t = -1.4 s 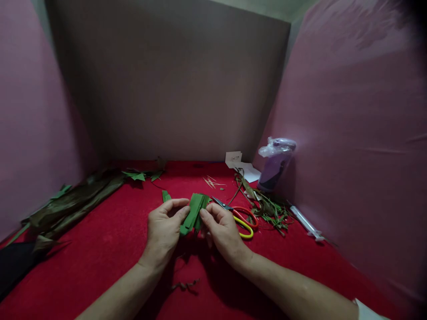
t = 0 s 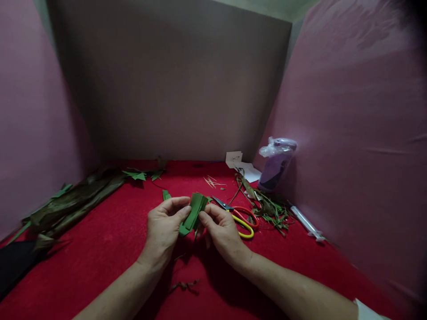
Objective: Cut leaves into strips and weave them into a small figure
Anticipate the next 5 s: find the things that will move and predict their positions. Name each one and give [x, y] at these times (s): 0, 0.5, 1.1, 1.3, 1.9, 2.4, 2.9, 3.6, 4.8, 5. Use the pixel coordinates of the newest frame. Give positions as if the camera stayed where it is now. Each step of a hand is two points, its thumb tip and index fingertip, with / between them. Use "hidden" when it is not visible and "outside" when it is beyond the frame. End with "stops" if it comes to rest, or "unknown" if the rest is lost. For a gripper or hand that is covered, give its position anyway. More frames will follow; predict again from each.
single rectangular green leaf piece: [200, 209] [202, 206] [205, 203] [205, 203] [203, 206] [197, 213] [195, 212] [198, 213] [196, 216] [196, 217]
small stack of green leaf pieces: [190, 215] [179, 206] [169, 198] [160, 194] [146, 196] [145, 201] stops
left hand: [195, 205]/[190, 199] [183, 198]/[176, 192] [170, 196]/[164, 191] [161, 193]/[155, 188] [142, 194]/[141, 189] [182, 193]/[186, 198] [197, 207]/[195, 210] [198, 207]/[198, 211] [198, 212]/[198, 213] [196, 211]/[199, 212]
right hand: [199, 211]/[199, 222] [205, 205]/[207, 218] [207, 203]/[209, 214] [207, 203]/[209, 214] [205, 206]/[207, 217] [201, 212]/[203, 224] [198, 212]/[200, 220] [200, 211]/[206, 219] [204, 215]/[197, 214] [205, 215]/[197, 215]

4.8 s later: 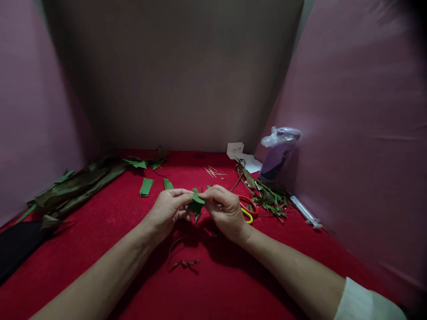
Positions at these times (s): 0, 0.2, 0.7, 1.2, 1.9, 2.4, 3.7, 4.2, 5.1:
single rectangular green leaf piece: [197, 201] [196, 202] [197, 202] [197, 201] [199, 199] [200, 201] [201, 194] stops
right hand: [204, 200]/[198, 199] [206, 199]/[197, 199] [207, 201]/[196, 199] [208, 199]/[198, 195] [203, 197]/[204, 204] [202, 199]/[203, 207] [202, 197]/[202, 199] stops

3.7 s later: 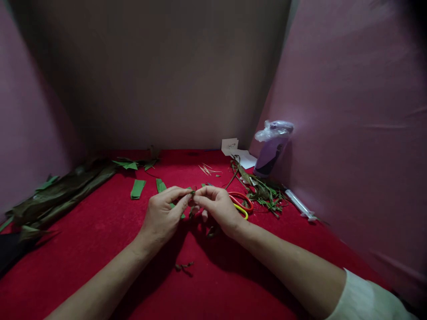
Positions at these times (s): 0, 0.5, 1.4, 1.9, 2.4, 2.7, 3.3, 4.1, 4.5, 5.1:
red and yellow scissors: [234, 202] [234, 202] [234, 202] [234, 202] [234, 202] [234, 202] [227, 200] [224, 196] [217, 209] [232, 201]
single rectangular green leaf piece: [193, 194] [193, 192] [192, 192] [192, 192] [193, 192] [192, 194] [189, 192] [180, 191] [181, 188] [205, 204]
left hand: [192, 196]/[197, 195] [190, 195]/[192, 193] [189, 195]/[191, 194] [189, 195]/[190, 194] [191, 196]/[193, 192] [193, 198]/[193, 193] [192, 197]/[189, 196] [182, 190]/[177, 187] [182, 188]/[179, 185] [191, 208]/[209, 209]
right hand: [193, 198]/[194, 199] [195, 196]/[194, 199] [194, 197]/[192, 200] [193, 197]/[194, 200] [194, 196]/[195, 199] [194, 195]/[195, 200] [219, 184]/[216, 184] [209, 200]/[208, 183] [202, 219]/[208, 200] [210, 206]/[214, 195]

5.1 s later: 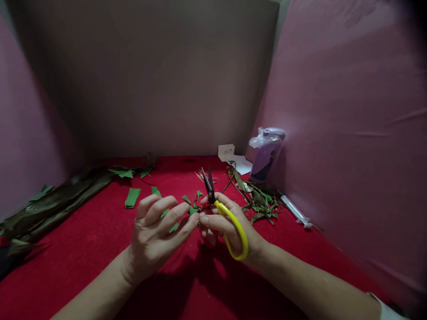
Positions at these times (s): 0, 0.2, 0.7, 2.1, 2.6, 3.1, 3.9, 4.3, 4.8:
red and yellow scissors: [222, 212] [226, 210] [222, 218] [205, 233] [205, 233] [206, 232] [219, 215] [217, 220] [208, 226]
single rectangular green leaf piece: [196, 214] [199, 210] [197, 210] [177, 195] [176, 195] [174, 195] [199, 216] [198, 223] [188, 207]
left hand: [183, 219]/[200, 220] [183, 211]/[194, 203] [201, 216]/[199, 216] [181, 200]/[176, 198] [180, 200]/[176, 198] [179, 200]/[175, 197] [195, 213]/[197, 205] [198, 216]/[197, 217] [184, 203]/[183, 199]
right hand: [200, 217]/[206, 205] [203, 215]/[210, 202] [202, 220]/[210, 205] [186, 246]/[199, 226] [187, 249]/[199, 226] [186, 251]/[198, 223] [203, 223]/[208, 206] [200, 229]/[205, 208] [189, 245]/[201, 214]

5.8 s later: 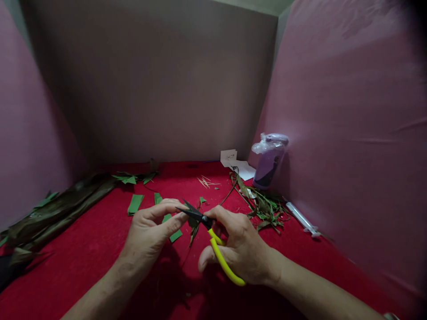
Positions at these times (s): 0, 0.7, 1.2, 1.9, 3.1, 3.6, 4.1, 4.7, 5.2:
red and yellow scissors: [213, 238] [214, 238] [214, 239] [214, 236] [234, 208] stops
single rectangular green leaf piece: [192, 220] [192, 220] [192, 220] [192, 220] [199, 220] [197, 220] [199, 226] [202, 222] [201, 225]
left hand: [189, 215]/[190, 210] [187, 215]/[189, 212] [189, 215]/[191, 213] [187, 215]/[186, 210] [198, 218]/[196, 218] [196, 217]/[195, 227] [197, 220]/[191, 233] [199, 218]/[203, 231] [201, 228]/[200, 237]
right hand: [194, 261]/[207, 227] [195, 264]/[206, 227] [195, 260]/[208, 227] [200, 242]/[209, 226] [202, 234]/[200, 219] [208, 219]/[203, 222] [213, 235]/[197, 223] [206, 234]/[199, 221] [211, 221]/[207, 228]

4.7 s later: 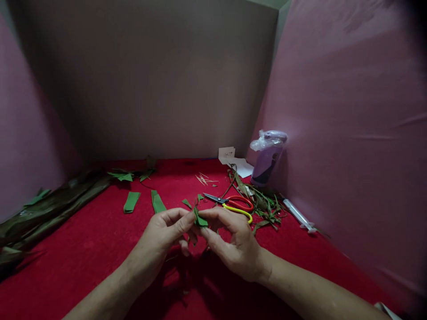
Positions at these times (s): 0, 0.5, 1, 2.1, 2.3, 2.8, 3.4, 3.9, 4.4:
left hand: [197, 215]/[200, 228] [198, 225]/[197, 234] [192, 213]/[188, 225] [195, 217]/[193, 223] [194, 218]/[193, 218] [191, 215]/[194, 214] [190, 217]/[195, 214] [192, 219]/[195, 218] [197, 225]/[199, 219]
right hand: [203, 231]/[196, 218] [209, 218]/[205, 225] [209, 209]/[211, 218] [206, 211]/[209, 218] [206, 213]/[208, 216] [208, 211]/[207, 214] [213, 216]/[209, 213] [213, 215]/[209, 216] [215, 225]/[208, 216]

